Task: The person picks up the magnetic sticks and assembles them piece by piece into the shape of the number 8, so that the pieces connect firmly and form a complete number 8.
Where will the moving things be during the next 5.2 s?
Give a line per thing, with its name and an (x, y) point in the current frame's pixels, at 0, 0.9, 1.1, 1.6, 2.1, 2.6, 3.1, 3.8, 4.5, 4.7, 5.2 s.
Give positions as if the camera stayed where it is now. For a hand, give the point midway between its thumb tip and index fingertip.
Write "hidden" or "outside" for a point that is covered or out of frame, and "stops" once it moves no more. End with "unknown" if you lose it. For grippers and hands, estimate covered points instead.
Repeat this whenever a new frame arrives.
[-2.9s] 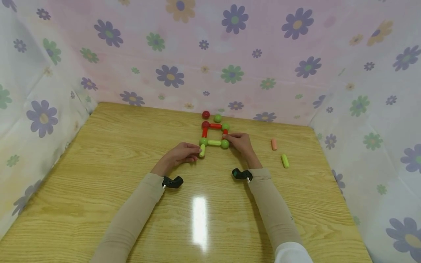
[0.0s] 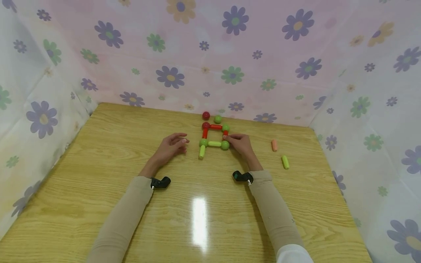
red magnetic ball: (206, 115) (206, 115) (206, 115) (206, 115) (206, 115) (205, 117) (198, 119) (194, 123) (192, 131) (193, 133) (194, 142)
left hand: (189, 137) (196, 125) (197, 122) (201, 117) (210, 109) (211, 115) (203, 117) (198, 120) (197, 129) (197, 133) (198, 142)

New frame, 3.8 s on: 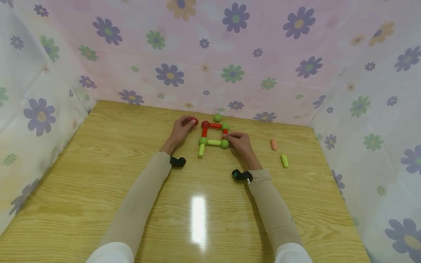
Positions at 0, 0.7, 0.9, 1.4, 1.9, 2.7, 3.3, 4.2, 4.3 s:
red magnetic ball: (194, 122) (191, 130) (192, 132) (193, 140) (193, 145) (192, 154) (194, 158) stops
left hand: (198, 119) (197, 128) (197, 131) (198, 141) (197, 146) (197, 155) (198, 160) stops

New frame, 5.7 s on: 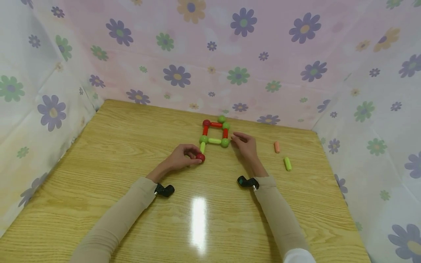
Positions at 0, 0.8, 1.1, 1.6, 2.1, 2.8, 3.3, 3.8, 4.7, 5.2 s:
yellow-green magnetic stick: (287, 164) (287, 164) (287, 164) (287, 164) (287, 164) (283, 162) (279, 159) (262, 158) (240, 158) (238, 157)
right hand: (237, 134) (276, 141) (287, 145) (296, 152) (294, 156) (289, 162) (284, 159) (266, 159) (246, 159) (242, 159)

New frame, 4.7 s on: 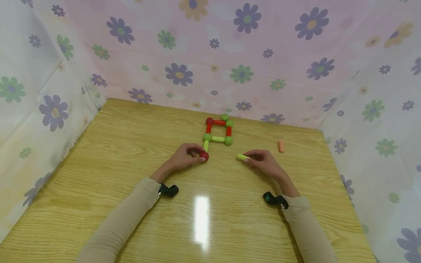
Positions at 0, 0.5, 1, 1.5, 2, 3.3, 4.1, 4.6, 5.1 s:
yellow-green magnetic stick: (243, 158) (241, 157) (234, 157) (228, 158) (223, 158) (216, 157) stops
right hand: (249, 159) (245, 159) (240, 158) (234, 158) (229, 160) (222, 158) (224, 159) (225, 159) (227, 157)

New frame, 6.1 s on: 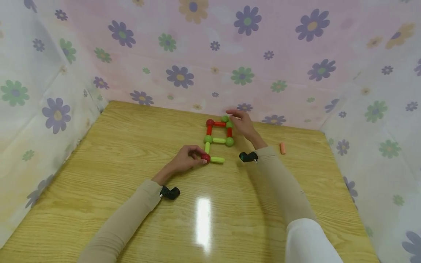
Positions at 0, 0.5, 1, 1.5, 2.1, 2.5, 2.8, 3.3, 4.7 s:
green magnetic ball: (225, 119) (225, 119) (224, 119) (216, 118) (191, 114) (191, 114) (191, 114) (191, 114) (164, 134)
left hand: (210, 159) (210, 159) (210, 159) (210, 159) (210, 159) (210, 159) (207, 157) (186, 145) (166, 135)
right hand: (232, 114) (229, 117) (228, 118) (228, 116) (223, 115) (226, 117) (233, 121) (237, 129) (237, 133)

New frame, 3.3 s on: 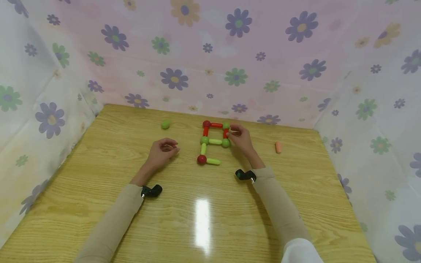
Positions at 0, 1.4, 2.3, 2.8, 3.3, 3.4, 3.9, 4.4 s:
green magnetic ball: (165, 125) (156, 136) (176, 143) (188, 148) (193, 149) stops
left hand: (182, 146) (161, 136) (180, 143) (192, 149) (197, 150) stops
right hand: (232, 129) (232, 133) (234, 144) (225, 155) (218, 164) (218, 163) (217, 158) (214, 159)

